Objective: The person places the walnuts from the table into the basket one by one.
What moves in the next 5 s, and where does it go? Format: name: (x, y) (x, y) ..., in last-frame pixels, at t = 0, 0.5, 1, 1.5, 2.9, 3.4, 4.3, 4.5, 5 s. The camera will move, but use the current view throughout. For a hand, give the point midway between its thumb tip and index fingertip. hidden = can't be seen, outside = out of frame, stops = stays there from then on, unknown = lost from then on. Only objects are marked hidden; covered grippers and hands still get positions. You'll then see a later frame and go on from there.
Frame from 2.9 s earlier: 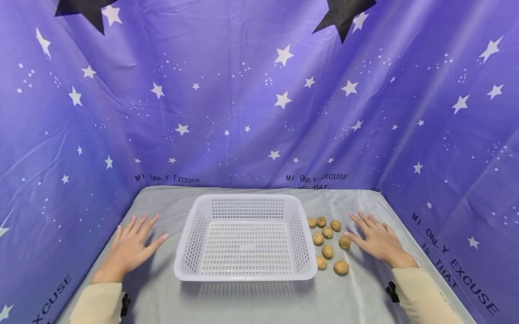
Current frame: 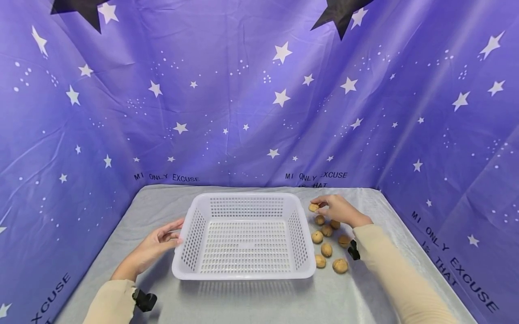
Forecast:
brown walnut: (314, 207) (299, 192) (254, 200) (228, 223) (223, 229) stops
brown walnut: (320, 220) (320, 220) (320, 220) (320, 220) (320, 220) (320, 220) (320, 219) (319, 217) (314, 204)
right hand: (318, 208) (302, 193) (256, 202) (229, 225) (254, 202) (301, 193) (321, 220) (320, 217) (316, 204)

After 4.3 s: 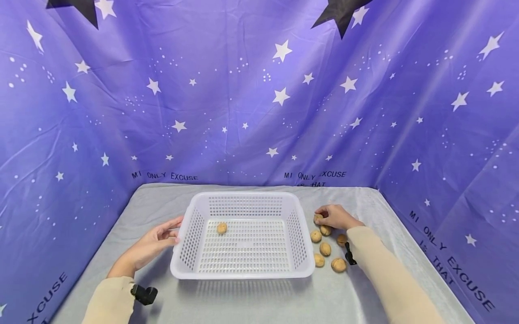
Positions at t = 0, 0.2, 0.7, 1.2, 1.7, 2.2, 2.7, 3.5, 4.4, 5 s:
brown walnut: (319, 218) (318, 216) (313, 203) (288, 196) (253, 210) (237, 225) stops
right hand: (320, 219) (319, 217) (315, 203) (290, 197) (252, 211) (236, 227) (234, 229) (251, 210) (316, 201) (336, 223)

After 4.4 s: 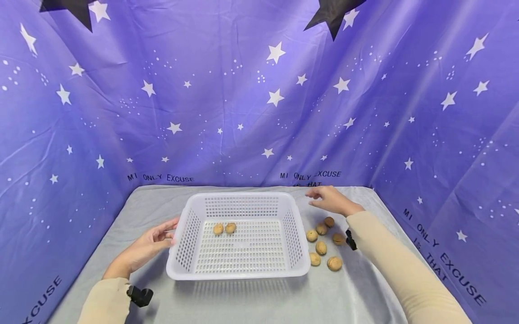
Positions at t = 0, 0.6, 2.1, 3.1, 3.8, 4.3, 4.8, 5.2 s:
brown walnut: (329, 221) (329, 222) (288, 193) (245, 222) (243, 229) stops
right hand: (312, 200) (331, 223) (288, 196) (245, 224) (244, 224) (259, 205) (293, 197) (317, 218)

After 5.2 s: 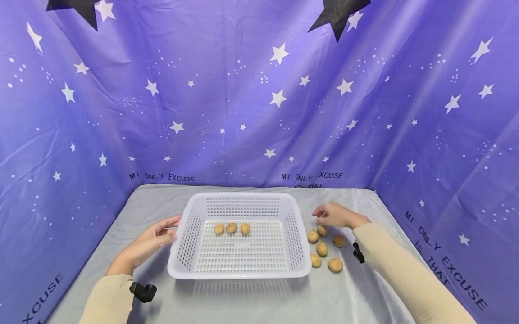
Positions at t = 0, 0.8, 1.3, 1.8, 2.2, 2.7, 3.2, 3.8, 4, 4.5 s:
brown walnut: (322, 230) (322, 229) (319, 212) (300, 196) (277, 200) (261, 213) (256, 228) stops
right hand: (318, 219) (324, 231) (321, 213) (301, 198) (278, 202) (261, 215) (259, 229) (259, 226) (259, 226) (266, 211)

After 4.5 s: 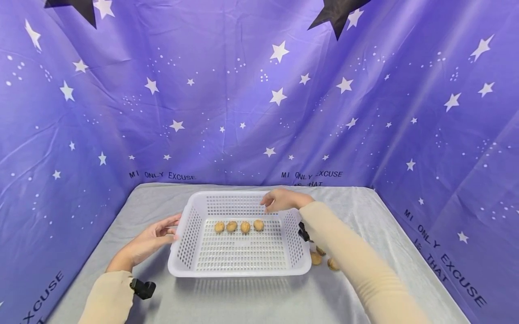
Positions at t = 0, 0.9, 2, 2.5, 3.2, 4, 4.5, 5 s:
brown walnut: (312, 235) (312, 235) (314, 231) (318, 207) (276, 204) (219, 234) (211, 240) (209, 241)
right hand: (266, 210) (311, 211) (316, 231) (320, 208) (278, 205) (219, 238) (210, 243) (211, 239)

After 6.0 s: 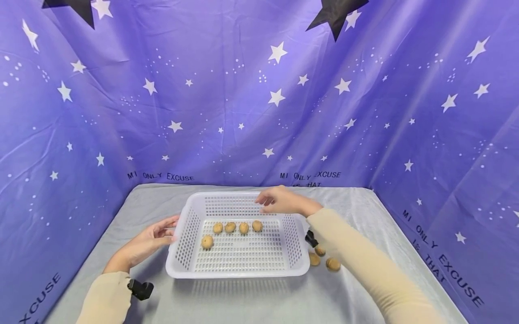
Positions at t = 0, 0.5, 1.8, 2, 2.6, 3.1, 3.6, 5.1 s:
brown walnut: (337, 239) (337, 239) (336, 236) (332, 226) (304, 204) (262, 206) (231, 228) (222, 241)
right hand: (261, 209) (303, 214) (339, 237) (336, 227) (307, 204) (263, 208) (232, 230) (240, 222)

